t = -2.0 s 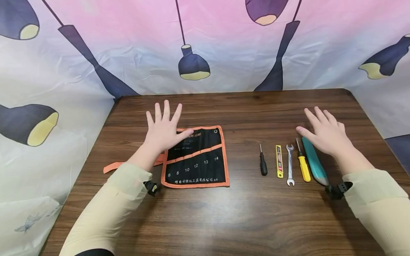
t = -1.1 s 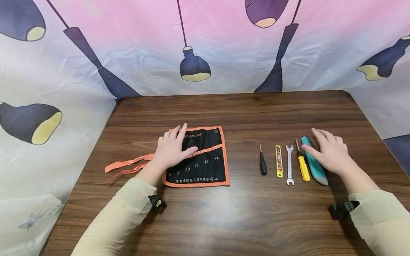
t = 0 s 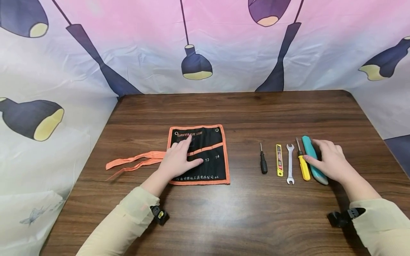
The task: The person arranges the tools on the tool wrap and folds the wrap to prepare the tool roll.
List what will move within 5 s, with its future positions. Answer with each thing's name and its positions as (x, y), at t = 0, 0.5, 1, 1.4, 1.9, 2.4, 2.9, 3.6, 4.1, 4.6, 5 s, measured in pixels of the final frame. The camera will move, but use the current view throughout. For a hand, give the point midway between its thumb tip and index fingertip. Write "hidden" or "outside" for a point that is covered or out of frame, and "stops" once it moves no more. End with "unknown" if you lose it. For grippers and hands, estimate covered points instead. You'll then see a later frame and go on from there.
black tool wrap with orange trim: (197, 154) (198, 155) (196, 151) (197, 152) (199, 150) (199, 149) stops
teal utility knife: (313, 160) (313, 160) (316, 159) (316, 159) (316, 159) (316, 159) (317, 157) (318, 156) (318, 155) (315, 149) (303, 145)
left hand: (191, 147) (192, 150) (190, 147) (194, 152) (190, 152) (190, 151) (190, 159) (183, 155) (193, 162) stops
right hand: (305, 148) (306, 149) (308, 149) (308, 149) (308, 150) (308, 151) (310, 152) (312, 153) (314, 155) (311, 151) (298, 146)

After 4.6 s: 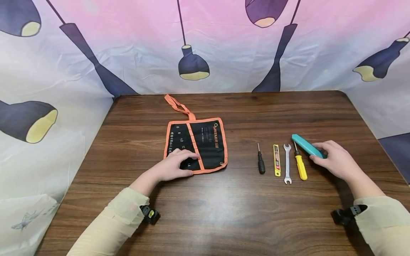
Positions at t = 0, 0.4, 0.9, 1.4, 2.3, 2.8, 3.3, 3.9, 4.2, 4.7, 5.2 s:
teal utility knife: (312, 149) (300, 145) (285, 142) (269, 142) (248, 147) (243, 152) (234, 158) (223, 163) stops
right hand: (308, 150) (295, 146) (280, 143) (263, 143) (243, 148) (236, 152) (228, 160) (217, 163) (216, 164) (211, 165) (225, 162)

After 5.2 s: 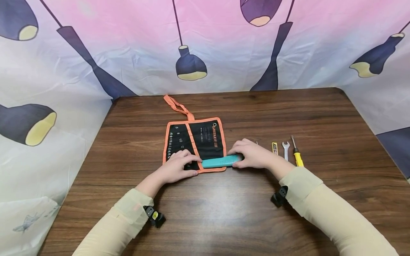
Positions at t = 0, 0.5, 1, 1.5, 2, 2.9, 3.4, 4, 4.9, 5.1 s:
teal utility knife: (220, 162) (221, 162) (217, 162) (211, 163) (207, 163) stops
left hand: (195, 168) (196, 168) (195, 168) (195, 168) (196, 167) (196, 166) (194, 166) (193, 167) (193, 160) (194, 159)
right hand: (224, 161) (231, 160) (227, 161) (218, 162) (211, 163) (200, 164) (203, 163) (202, 164) (218, 152) (224, 151)

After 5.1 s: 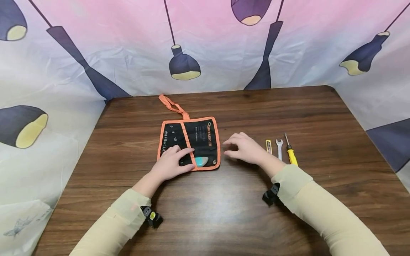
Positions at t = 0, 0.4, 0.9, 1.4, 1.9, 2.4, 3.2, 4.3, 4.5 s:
yellow-handled screwdriver: (291, 154) (291, 154) (291, 154) (291, 154) (291, 154) (293, 155) (295, 152) (287, 140) (281, 139)
right hand: (219, 149) (231, 143) (253, 136) (268, 137) (276, 144) (281, 148) (289, 151) (285, 144) (279, 142)

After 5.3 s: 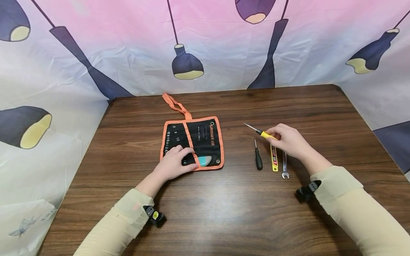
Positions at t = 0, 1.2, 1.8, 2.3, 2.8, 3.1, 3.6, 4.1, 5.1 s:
yellow-handled screwdriver: (267, 136) (249, 137) (242, 138) (231, 144) (225, 148) (221, 149) (211, 151) (210, 152) (203, 152)
right hand: (263, 137) (245, 139) (238, 140) (227, 145) (221, 148) (216, 150) (206, 152) (212, 151) (209, 151)

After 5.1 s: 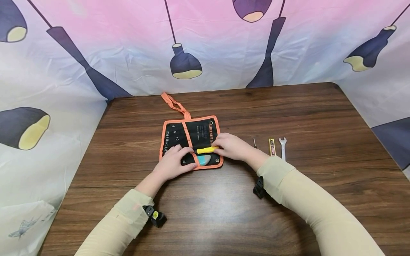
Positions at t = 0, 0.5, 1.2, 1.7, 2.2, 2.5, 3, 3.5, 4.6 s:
right hand: (208, 150) (206, 150) (206, 150) (206, 150) (203, 151) (202, 151) (206, 150) (201, 150) (194, 150)

